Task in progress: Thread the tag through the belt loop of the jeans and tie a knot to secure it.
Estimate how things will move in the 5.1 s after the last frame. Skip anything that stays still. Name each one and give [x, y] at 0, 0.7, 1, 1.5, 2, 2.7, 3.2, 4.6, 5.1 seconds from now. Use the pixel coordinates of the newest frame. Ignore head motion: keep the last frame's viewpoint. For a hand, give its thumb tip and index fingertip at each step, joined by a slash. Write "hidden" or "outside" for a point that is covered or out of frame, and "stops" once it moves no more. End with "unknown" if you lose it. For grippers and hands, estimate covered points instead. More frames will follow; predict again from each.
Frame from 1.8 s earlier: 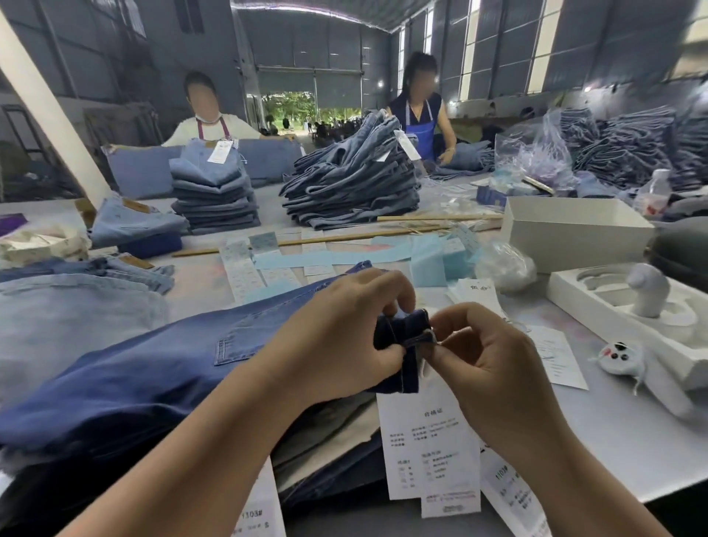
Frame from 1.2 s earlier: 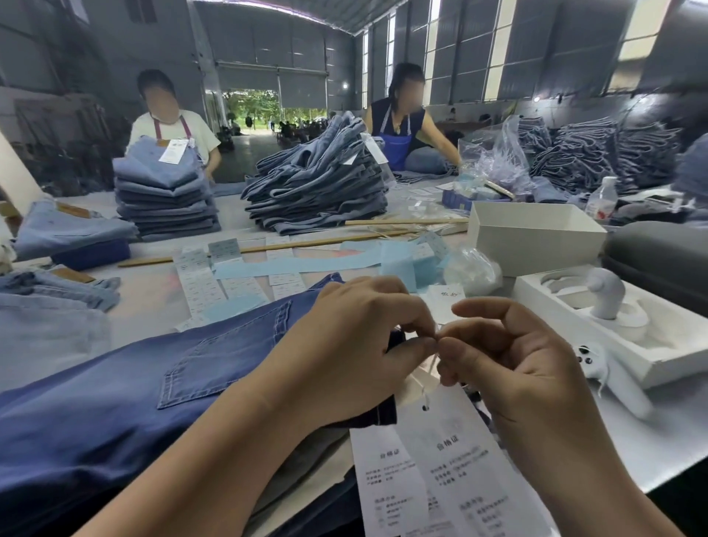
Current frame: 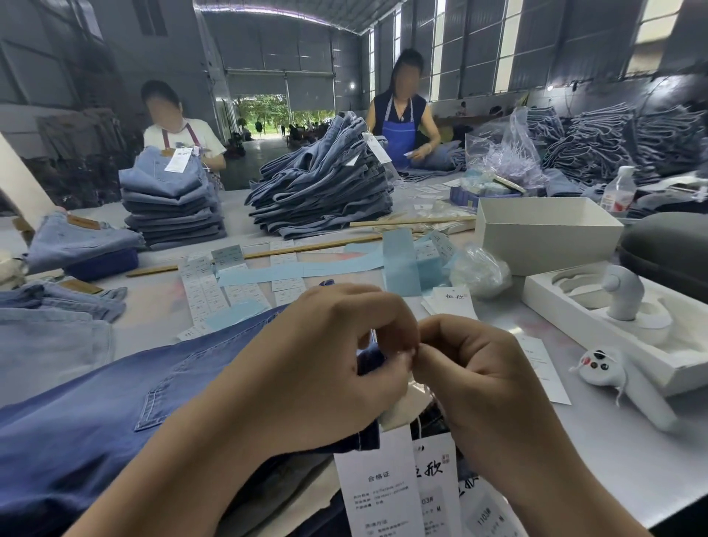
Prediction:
dark blue jeans: [138, 415] [117, 403] stops
white hang tag with string: [437, 487] [436, 489] [457, 473] [411, 461] [448, 461] [444, 462] [433, 464] [471, 497] [480, 465]
left hand: [411, 358]/[422, 355] [401, 334]/[395, 334] [384, 335]/[389, 335] [372, 326]/[376, 331] [395, 324]/[388, 328] [413, 322]/[406, 334] [380, 320]/[383, 328] [429, 335]/[423, 344] [458, 363]/[454, 372]
right hand: [406, 355]/[382, 365] [374, 346]/[373, 367] [387, 342]/[388, 369] [383, 341]/[376, 357] [393, 339]/[408, 367] [392, 338]/[388, 348] [387, 340]/[395, 364] [426, 412]/[428, 417] [442, 380]/[455, 351]

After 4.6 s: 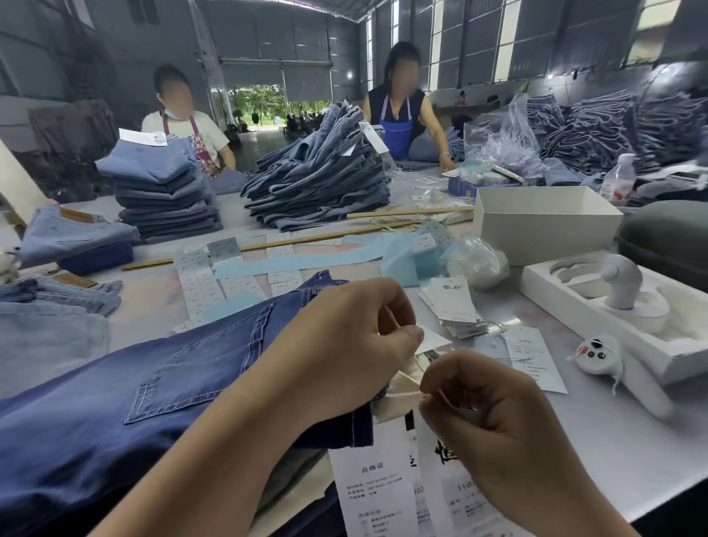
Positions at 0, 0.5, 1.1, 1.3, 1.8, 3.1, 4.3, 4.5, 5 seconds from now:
white hang tag with string: [465, 487] [474, 455] [483, 423] [485, 417] [498, 401] [528, 385] [522, 385] [525, 395] [520, 367]
left hand: [423, 324]/[417, 334] [452, 353]/[449, 362] [437, 292]/[427, 325] [453, 303]/[456, 316] [457, 320]/[449, 324] [447, 290]/[436, 295] [474, 280]/[471, 290] [462, 268]/[465, 268] [446, 253]/[449, 259]
right hand: [420, 403]/[422, 407] [435, 370]/[450, 340] [450, 348]/[462, 324] [453, 344]/[460, 317] [448, 334]/[467, 300] [491, 337]/[499, 324] [487, 337]/[489, 312] [489, 347]/[491, 332] [491, 335]/[506, 342]

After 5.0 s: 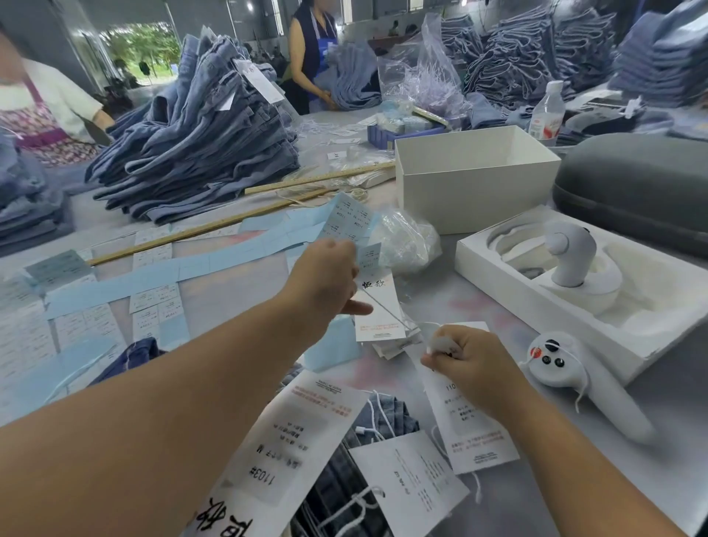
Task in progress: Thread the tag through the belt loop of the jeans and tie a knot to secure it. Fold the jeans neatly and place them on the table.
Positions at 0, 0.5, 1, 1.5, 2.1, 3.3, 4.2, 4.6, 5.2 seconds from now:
dark blue jeans: [131, 360] [131, 360] [131, 360] [131, 360] [131, 360] [131, 360] outside outside outside
white hang tag with string: [465, 410] [456, 412] [453, 406] [464, 424] [470, 424] hidden hidden hidden hidden
left hand: [348, 255]/[357, 259] [410, 338]/[417, 305] [424, 318]/[412, 326] [380, 279]/[386, 283] [405, 294]/[397, 287] [362, 286]/[362, 293] outside outside outside
right hand: [425, 356]/[444, 369] [415, 342]/[416, 359] [425, 345]/[425, 370] [450, 364]/[451, 331] [435, 333]/[433, 342] [372, 382]/[352, 374] unknown

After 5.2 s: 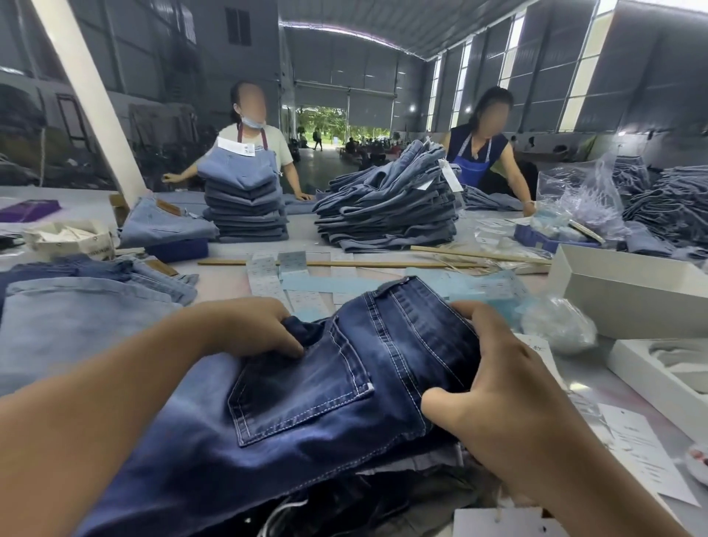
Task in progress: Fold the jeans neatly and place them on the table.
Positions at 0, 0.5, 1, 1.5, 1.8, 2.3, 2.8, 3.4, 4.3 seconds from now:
dark blue jeans: [243, 426] [110, 462] [38, 422] outside outside outside outside outside outside
left hand: [300, 354]/[291, 353] [153, 334]/[136, 337] [10, 279]/outside outside [22, 340]/outside [3, 300]/outside outside outside [48, 321]/[17, 299]
right hand: [424, 398]/[432, 327] [270, 392]/[315, 311] [79, 342]/[149, 345] [18, 270]/[69, 252] [13, 372]/[53, 350] [27, 341]/[38, 308] [43, 340]/[35, 318] outside [72, 392]/[76, 388]

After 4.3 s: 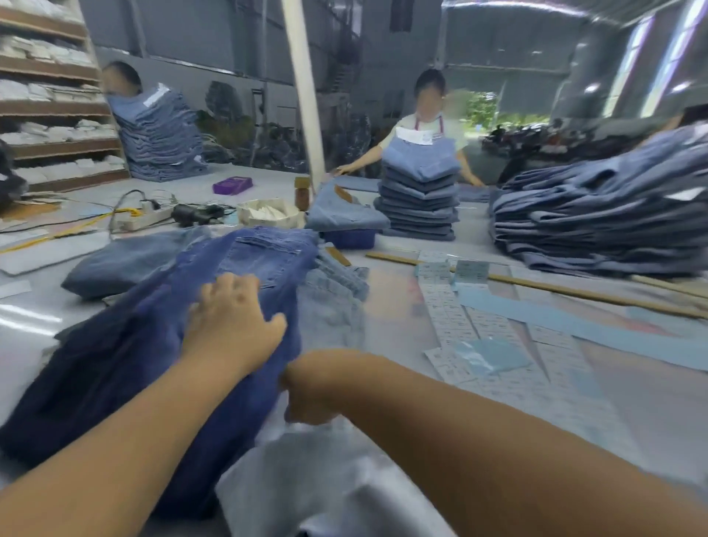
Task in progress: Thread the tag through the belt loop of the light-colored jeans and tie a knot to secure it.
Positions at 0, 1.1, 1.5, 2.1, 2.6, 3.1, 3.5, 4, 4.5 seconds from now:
dark blue jeans: [216, 343] [216, 363] stops
light-wash jeans: [321, 487] outside outside outside outside outside outside outside outside
left hand: [277, 316]/[255, 286] outside outside outside unknown

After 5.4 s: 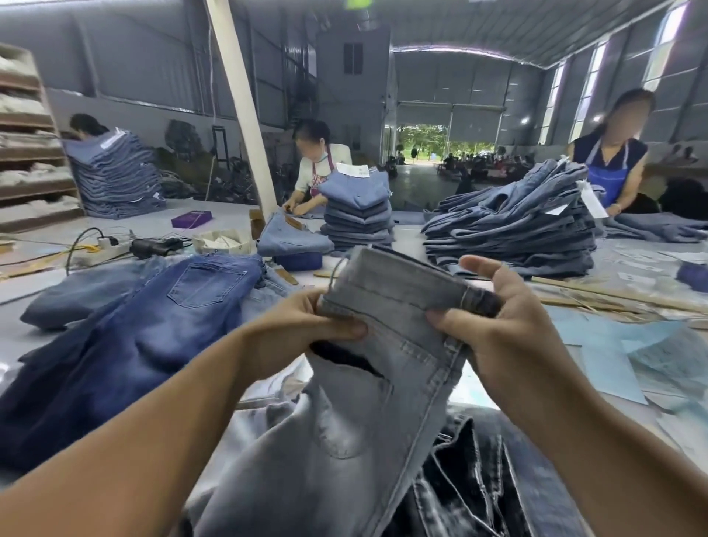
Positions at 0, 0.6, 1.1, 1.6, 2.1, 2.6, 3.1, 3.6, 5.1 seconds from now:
light-wash jeans: [332, 432] [185, 359] [140, 313] [169, 357] [230, 399] [229, 422] [220, 403] [222, 345] [260, 440]
left hand: [362, 337]/[373, 319] [185, 318]/[172, 279] [118, 232]/[80, 224] [147, 317]/[119, 302] [242, 375]/[230, 345] [242, 407]/[245, 401] [237, 399]/[229, 416] [190, 351]/[172, 347] [272, 407]/[217, 425]
right hand: [422, 312]/[449, 260] [202, 311]/[202, 278] [153, 295]/[166, 294] [203, 330]/[212, 318] [272, 374]/[272, 352] [243, 440]/[246, 417] [245, 414]/[241, 407] [266, 296]/[260, 292] [309, 448]/[305, 417]

